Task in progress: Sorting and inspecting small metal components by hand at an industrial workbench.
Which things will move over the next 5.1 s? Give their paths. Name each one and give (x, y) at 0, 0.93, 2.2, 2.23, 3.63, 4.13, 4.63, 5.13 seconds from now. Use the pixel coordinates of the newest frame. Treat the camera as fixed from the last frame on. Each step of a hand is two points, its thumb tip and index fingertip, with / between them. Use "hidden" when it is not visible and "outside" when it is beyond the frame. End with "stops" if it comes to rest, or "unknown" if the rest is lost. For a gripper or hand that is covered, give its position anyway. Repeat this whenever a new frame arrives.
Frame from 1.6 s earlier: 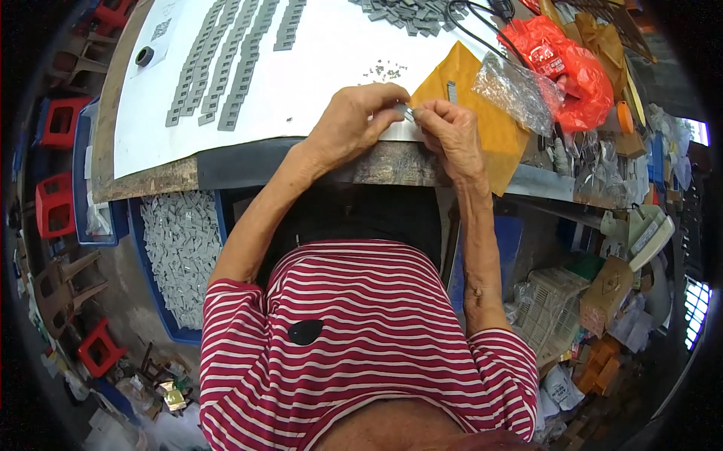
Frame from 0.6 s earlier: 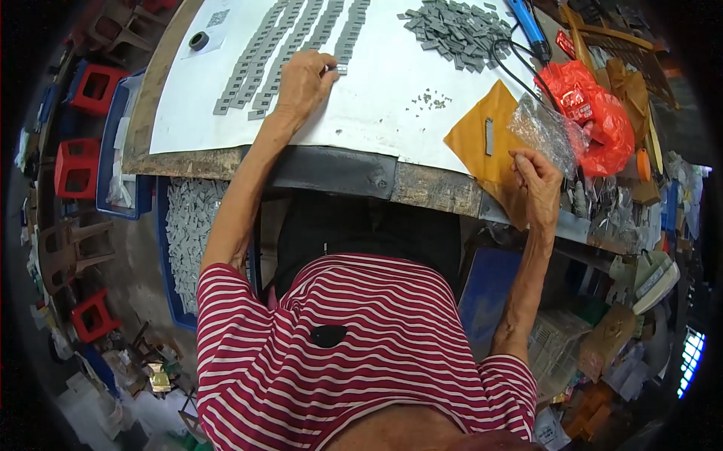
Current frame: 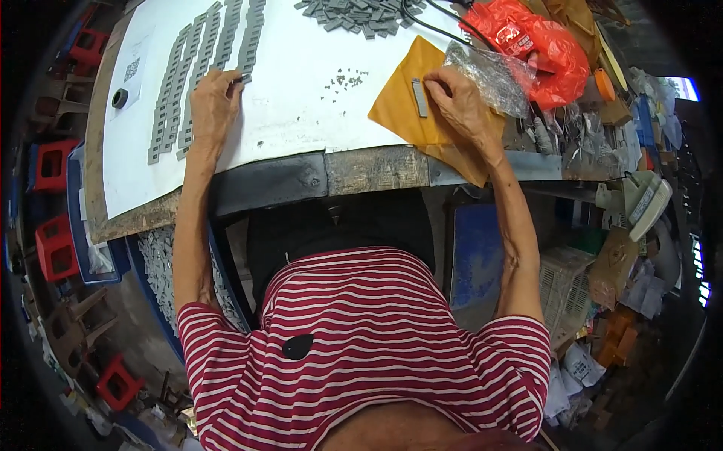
small grey rectangular component: hidden hidden hidden hidden hidden (322, 24) (356, 45) (402, 113)
left hand: (240, 85)/(239, 75) (345, 115)/(359, 97) (400, 109)/(403, 98) (399, 108)/(401, 98) (327, 31)/(324, 29) (321, 28)/(324, 23) (347, 48)/(348, 46) (392, 107)/(397, 105)
right hand: (433, 82)/(432, 79) (426, 81)/(423, 77) (421, 81)/(424, 77) (421, 81)/(424, 77) (437, 82)/(440, 88) (447, 87)/(444, 92) (446, 90)/(444, 88) (419, 112)/(414, 108)

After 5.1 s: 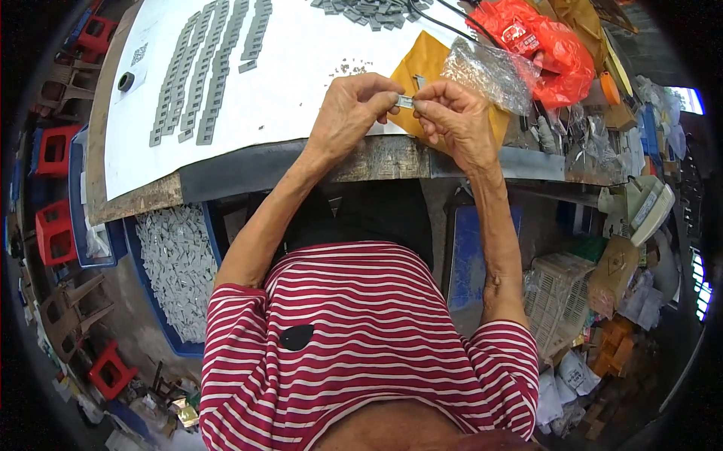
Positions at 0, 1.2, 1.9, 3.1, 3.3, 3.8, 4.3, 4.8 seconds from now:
small grey rectangular component: (404, 101) (404, 117) (273, 84) (249, 66) stops
left hand: (395, 96)/(401, 94) (397, 117)/(400, 112) (276, 88)/(274, 78) (244, 69)/(244, 66) (248, 73)/(249, 68) (303, 62)/(306, 56) (337, 46)/(343, 41) (353, 40)/(359, 34)
right hand: (422, 102)/(417, 98) (410, 113)/(410, 116) (425, 96)/(417, 97) (451, 96)/(444, 95) (446, 83)/(441, 85) (425, 77)/(426, 75) (426, 77)/(427, 75) (436, 76)/(436, 74)

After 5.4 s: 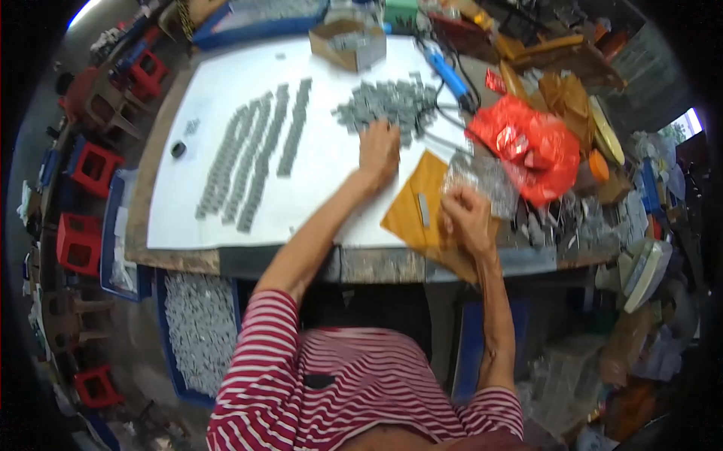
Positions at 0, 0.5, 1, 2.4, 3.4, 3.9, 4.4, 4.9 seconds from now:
small grey rectangular component: hidden hidden hidden (402, 186) (408, 203) (410, 210) (400, 226) (380, 228)
left hand: (394, 143)/(394, 141) (394, 151)/(397, 144) (401, 152)/(403, 145) (395, 193)/(400, 182) (402, 210)/(404, 196) (405, 220)/(406, 207) (397, 233)/(402, 221) (378, 237)/(385, 225)
right hand: (445, 200)/(445, 205) (443, 206)/(443, 208) (441, 204)/(441, 206) (424, 210)/(424, 213) (421, 205)/(423, 207) (424, 202)/(427, 206) (425, 221)/(423, 222) (395, 228)/(392, 224)

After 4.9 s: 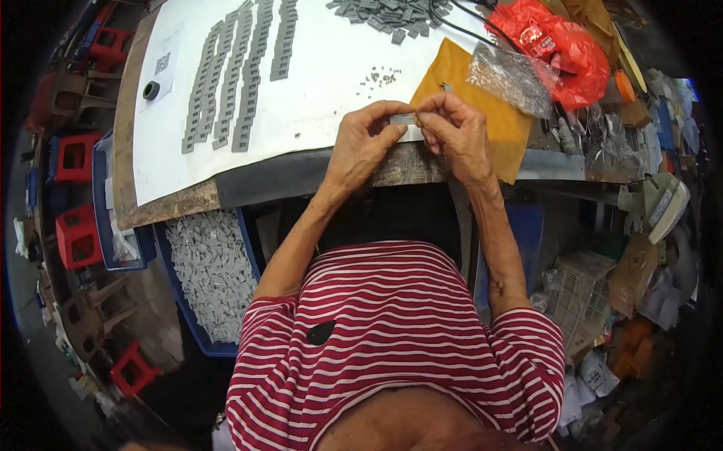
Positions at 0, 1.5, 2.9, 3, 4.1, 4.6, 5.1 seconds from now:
small grey rectangular component: (403, 118) (415, 132) (398, 115) (386, 111) (280, 87) stops
left hand: (403, 129)/(408, 115) (413, 139)/(417, 127) (393, 122)/(393, 108) (384, 118)/(383, 105) (277, 94)/(276, 87) (270, 90)/(270, 82) (307, 86)/(310, 77)
right hand: (423, 117)/(419, 113) (426, 129)/(425, 124) (421, 111)/(415, 113) (423, 110)/(416, 112) (484, 102)/(477, 103) (459, 86)/(458, 82) (450, 83)/(453, 81)

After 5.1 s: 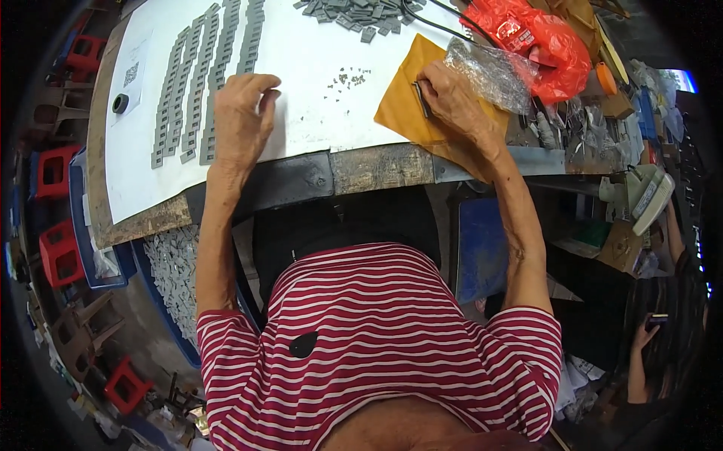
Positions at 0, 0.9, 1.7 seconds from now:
left hand: (272, 93)/(276, 83) (340, 78)/(348, 70) (341, 70)/(349, 65)

